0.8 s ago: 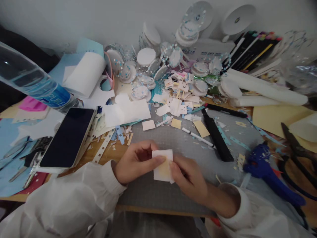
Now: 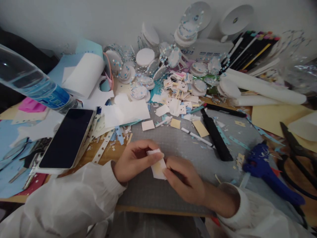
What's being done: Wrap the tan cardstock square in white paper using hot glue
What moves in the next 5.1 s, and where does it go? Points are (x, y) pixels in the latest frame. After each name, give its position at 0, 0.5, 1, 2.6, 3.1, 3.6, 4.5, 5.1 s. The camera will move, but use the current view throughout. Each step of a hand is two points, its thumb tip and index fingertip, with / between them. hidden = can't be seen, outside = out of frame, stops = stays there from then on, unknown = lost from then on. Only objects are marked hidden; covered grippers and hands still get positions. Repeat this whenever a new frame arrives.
white paper with tan cardstock square: (158, 165) (159, 164) (167, 157) (166, 160) (167, 170) (160, 176) (164, 179) (165, 176)
blue hot glue gun: (266, 171) (266, 171) (266, 171) (266, 171) (266, 171) (266, 171) (263, 170) (264, 179)
right hand: (164, 171)/(174, 181) (166, 165)/(171, 176) (175, 151)/(175, 154) (169, 153)/(172, 156) (169, 163)/(172, 163) (166, 170)/(171, 165) (269, 183)/(277, 173) unknown

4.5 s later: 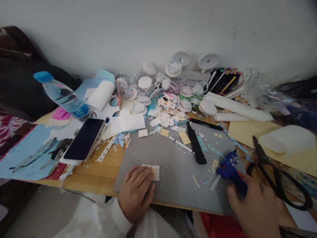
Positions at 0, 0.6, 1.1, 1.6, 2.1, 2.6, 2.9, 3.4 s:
blue hot glue gun: (233, 174) (228, 179) (223, 183) (196, 188) (186, 180) (185, 178) (183, 178) (184, 182)
left hand: (152, 185)/(157, 176) (151, 181)/(157, 169) (150, 180)/(156, 170) (148, 182)/(154, 171) (150, 180)/(155, 168) stops

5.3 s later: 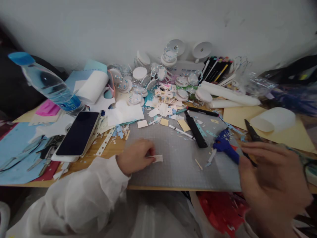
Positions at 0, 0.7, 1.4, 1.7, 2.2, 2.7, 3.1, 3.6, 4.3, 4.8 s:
white paper with tan cardstock square: (157, 159) (153, 152) (155, 151) (155, 152) (156, 153) (158, 150) (156, 150) (155, 148) (152, 148) (159, 145)
left hand: (153, 157)/(153, 156) (157, 153)/(156, 149) (157, 148)/(155, 150) (157, 149)/(157, 150) (158, 150)/(158, 152) (159, 146)/(158, 149) (159, 146)/(158, 148) (159, 147)/(159, 144) (159, 149)/(160, 145) (157, 143)/(157, 143)

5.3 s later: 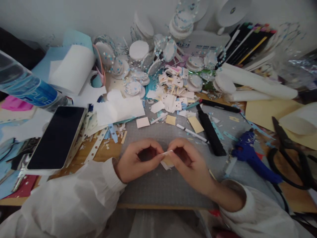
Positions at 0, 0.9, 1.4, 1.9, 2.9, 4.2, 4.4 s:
blue hot glue gun: (252, 157) (252, 157) (252, 157) (252, 157) outside (195, 160) (196, 162)
left hand: (165, 156)/(163, 157) (162, 151)/(158, 151) (163, 149)/(158, 150) (162, 153)/(166, 148) (158, 161)/(164, 156) stops
right hand: (169, 154)/(170, 157) (171, 152)/(172, 155) (186, 159)/(185, 164) (248, 163)/(255, 155) (294, 169)/(290, 162) (198, 167)/(198, 158) (200, 169)/(199, 161)

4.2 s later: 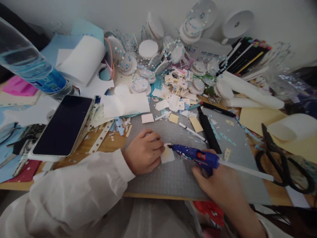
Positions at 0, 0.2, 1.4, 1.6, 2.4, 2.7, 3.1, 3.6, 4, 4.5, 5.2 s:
white paper with tan cardstock square: (166, 153) (167, 153) (167, 154) (168, 156) (171, 164) (171, 157) (167, 157) (167, 158) (169, 159) (169, 159) (167, 158)
blue hot glue gun: (195, 155) (196, 156) (246, 155) stops
left hand: (162, 154)/(167, 150) (162, 154)/(167, 149) (167, 153)/(166, 147) (167, 155)/(167, 153) (172, 166)/(168, 153) (171, 151)/(168, 147) (170, 150)/(169, 148) (169, 153)/(174, 148) (172, 157)/(175, 150) (172, 159)/(173, 152) (172, 155)/(170, 151)
right hand: (197, 162)/(198, 154) (199, 163)/(199, 156) (244, 163)/(249, 155) (266, 169)/(265, 155) (178, 152)/(178, 161) (178, 149)/(179, 158) (178, 152)/(178, 159) (174, 153)/(178, 158) (172, 153)/(177, 158) (179, 153)/(179, 147) (176, 152)/(176, 149)

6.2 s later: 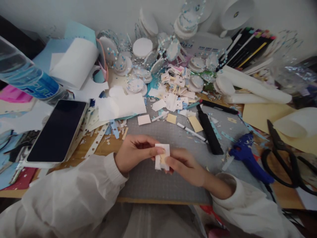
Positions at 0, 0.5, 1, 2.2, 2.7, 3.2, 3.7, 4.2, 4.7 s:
blue hot glue gun: (248, 158) (248, 158) (248, 158) (248, 158) (248, 158) (228, 161) (207, 165) (197, 161) (197, 164)
left hand: (167, 152)/(161, 148) (164, 150)/(160, 149) (164, 154)/(163, 147) (160, 154)/(163, 151) (160, 165)/(162, 151) (157, 160)/(161, 155) (158, 160)/(159, 158) stops
right hand: (165, 158)/(163, 170) (160, 161)/(172, 170) (169, 145)/(169, 145) (215, 154)/(210, 148) (250, 169)/(256, 162) unknown

